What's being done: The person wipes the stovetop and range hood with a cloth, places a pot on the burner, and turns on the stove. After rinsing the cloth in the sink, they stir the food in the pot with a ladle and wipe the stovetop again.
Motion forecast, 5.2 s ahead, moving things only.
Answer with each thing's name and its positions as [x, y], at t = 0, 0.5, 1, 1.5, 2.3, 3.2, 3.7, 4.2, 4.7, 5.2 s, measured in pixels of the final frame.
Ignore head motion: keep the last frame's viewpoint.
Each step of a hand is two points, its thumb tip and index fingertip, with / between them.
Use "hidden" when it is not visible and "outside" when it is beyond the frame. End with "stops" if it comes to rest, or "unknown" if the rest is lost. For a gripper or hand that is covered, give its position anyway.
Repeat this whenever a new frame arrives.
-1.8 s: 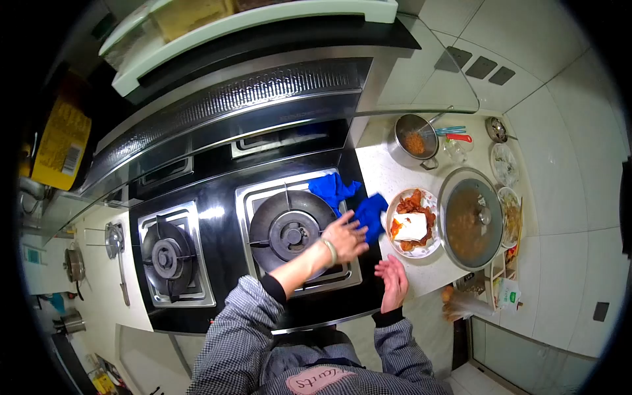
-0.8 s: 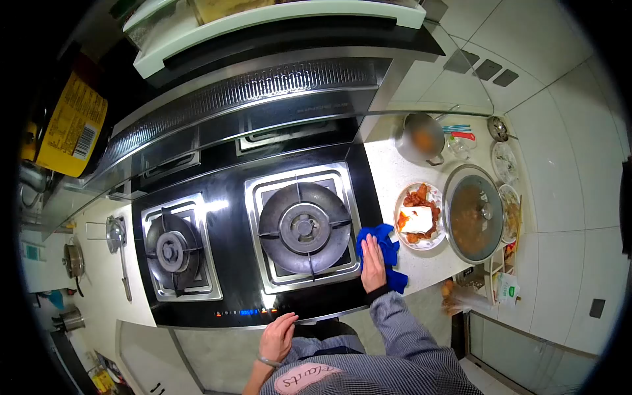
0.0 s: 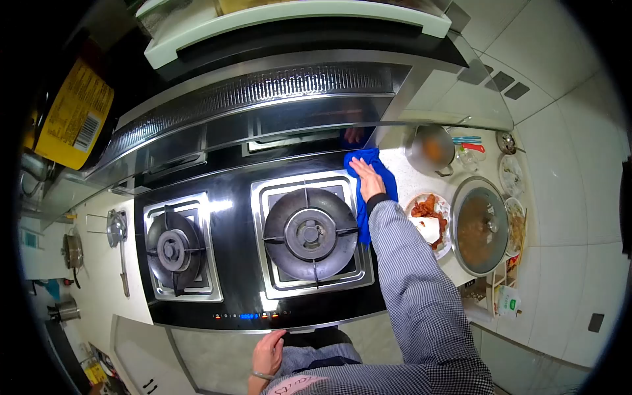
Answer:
blue cloth: [375, 178] [366, 172] [328, 169] [283, 174] [254, 276] [180, 382] [109, 346] [98, 313] stops
steel saucepan with glass lid and black handle: [72, 250] [72, 250] [72, 250] [72, 250] [72, 250] [72, 250] [72, 250] [72, 251] [65, 256] [70, 290]
left hand: [282, 340]/[284, 332] [267, 343]/[269, 336] [243, 339]/[245, 332] [230, 338]/[232, 331] [217, 344]/[218, 334] [156, 390]/[141, 385] [91, 354]/[90, 353] [82, 308]/[83, 305] [71, 300]/[72, 296] [76, 318]/[78, 306]
right hand: [363, 175]/[351, 163] [350, 176]/[334, 167] [295, 176]/[288, 179] [255, 187]/[245, 193] [247, 318]/[231, 321] [161, 385]/[160, 382] [108, 338]/[113, 338] [70, 272]/[75, 277] [67, 276]/[70, 277] [73, 317]/[78, 322]

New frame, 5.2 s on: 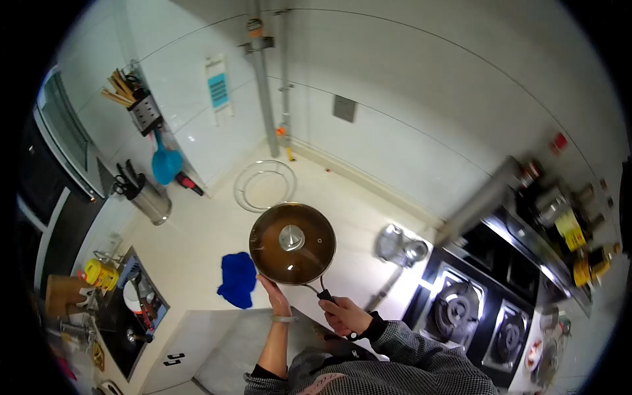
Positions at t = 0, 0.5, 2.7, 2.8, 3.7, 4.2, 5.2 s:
steel saucepan with glass lid and black handle: [292, 243] [431, 318] [469, 308] stops
left hand: [257, 278]/[263, 263] [330, 358]/[328, 339] outside outside outside outside outside
right hand: [322, 300]/[333, 314] [432, 371]/[434, 382] [411, 376]/[407, 372] [419, 365]/[413, 365] [424, 369]/[423, 367] stops

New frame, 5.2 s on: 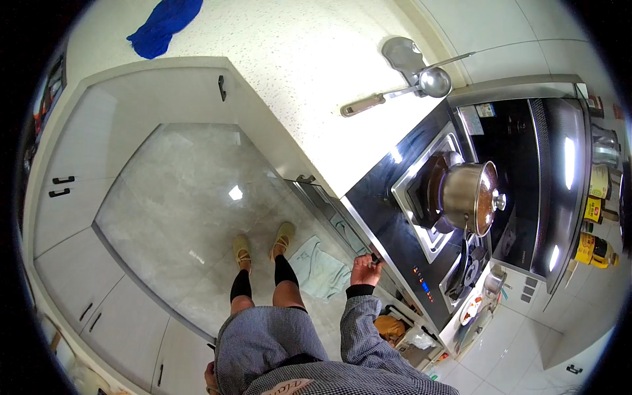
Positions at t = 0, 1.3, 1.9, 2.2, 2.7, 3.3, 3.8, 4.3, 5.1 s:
blue cloth: [164, 24] [175, 19] [393, 178] [445, 119] [391, 179] [434, 330] [446, 312] [435, 298] [443, 269]
left hand: [214, 365]/[216, 362] [197, 25]/[188, 16] [404, 206]/[410, 183] [445, 138]/[454, 131] [407, 214]/[416, 195] [441, 352]/[447, 340] [418, 348]/[415, 344] [421, 352]/[420, 348] [419, 336]/[417, 331]
right hand: [385, 260]/[376, 256] [369, 318]/[359, 315] [367, 310]/[358, 308] [368, 316]/[358, 314] [371, 317]/[364, 315] [437, 332]/[434, 323] [439, 324]/[440, 321] [435, 316]/[438, 310] [442, 291]/[446, 282]

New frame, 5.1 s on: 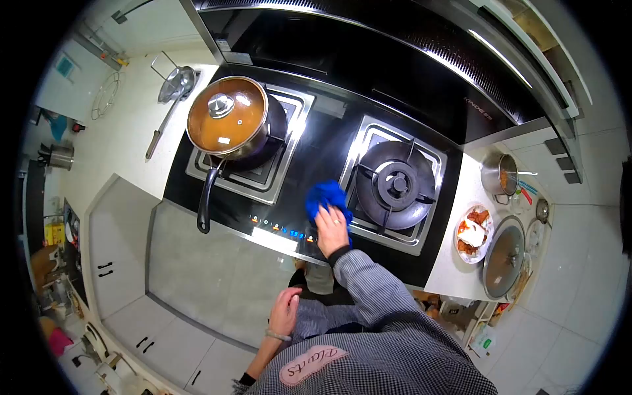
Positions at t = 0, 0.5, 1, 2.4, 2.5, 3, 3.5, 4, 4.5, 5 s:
blue cloth: [328, 202] [279, 226] [362, 252] [399, 243] [409, 235] [427, 226] [448, 207] [443, 218] [417, 251] [421, 241]
left hand: [294, 298]/[296, 292] [280, 226]/[271, 209] [358, 269]/[354, 262] [406, 260]/[410, 244] [418, 253]/[420, 237] [432, 245]/[433, 227] [454, 230]/[457, 212] [449, 235]/[450, 217] [367, 300]/[372, 290] [342, 303]/[348, 295]
right hand: [324, 231]/[319, 217] [342, 289]/[337, 273] [407, 289]/[402, 284] [417, 299]/[413, 294] [417, 298]/[413, 294] [432, 292]/[427, 287] [434, 297]/[429, 293] [440, 285]/[436, 278] [416, 253]/[419, 240] [418, 243]/[422, 230]

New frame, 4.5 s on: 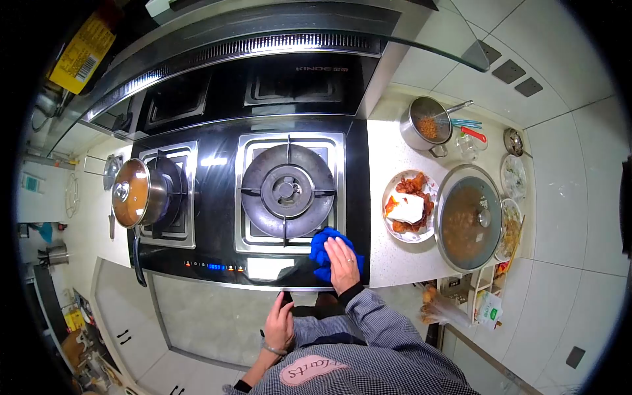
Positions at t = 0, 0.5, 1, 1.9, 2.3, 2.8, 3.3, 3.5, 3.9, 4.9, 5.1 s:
blue cloth: [332, 251] [333, 239] [342, 220] [341, 142] [342, 141] [316, 130] [270, 129] [312, 128] [233, 133] [186, 138] [222, 134]
left hand: [292, 314]/[293, 304] [269, 321]/[272, 312] [263, 322]/[266, 314] [256, 318]/[258, 311] [255, 320]/[257, 312] [255, 316]/[257, 310] [246, 318]/[247, 310] [242, 320]/[244, 313] [233, 319]/[233, 312] [198, 142]/[187, 132] [230, 143]/[227, 128]
right hand: [333, 253]/[330, 239] [332, 242]/[330, 227] [352, 218]/[349, 200] [345, 154]/[329, 146] [352, 155]/[330, 148] [311, 131]/[308, 126] [270, 128]/[266, 125] [300, 127]/[304, 124] [215, 147]/[209, 138] [287, 271]/[282, 260] [302, 265]/[296, 256]

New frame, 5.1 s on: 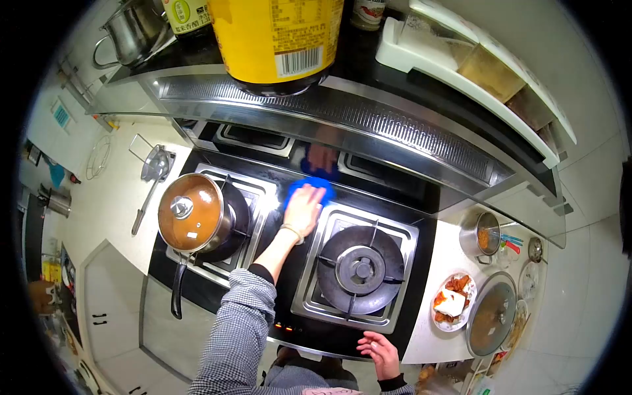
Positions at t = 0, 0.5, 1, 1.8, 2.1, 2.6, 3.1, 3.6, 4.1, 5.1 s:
blue cloth: [311, 193] [345, 205] [360, 208] [376, 214] [372, 213] [323, 206] [307, 198] [316, 213] [294, 246] [361, 334]
left hand: [317, 205]/[319, 189] [345, 216]/[356, 206] [369, 216]/[377, 210] [405, 221]/[396, 218] [396, 222]/[393, 216] [330, 217]/[333, 205] [319, 209]/[320, 197] [325, 227]/[334, 218] [313, 263]/[319, 247] [352, 356]/[350, 339]
right hand: [373, 343]/[365, 334] [374, 345]/[366, 336] [376, 354]/[368, 345] [392, 355]/[383, 347] [395, 357]/[386, 349] [389, 358]/[381, 351] [369, 363]/[361, 356] [354, 365]/[347, 357] [350, 364]/[342, 356] [355, 349]/[366, 330]

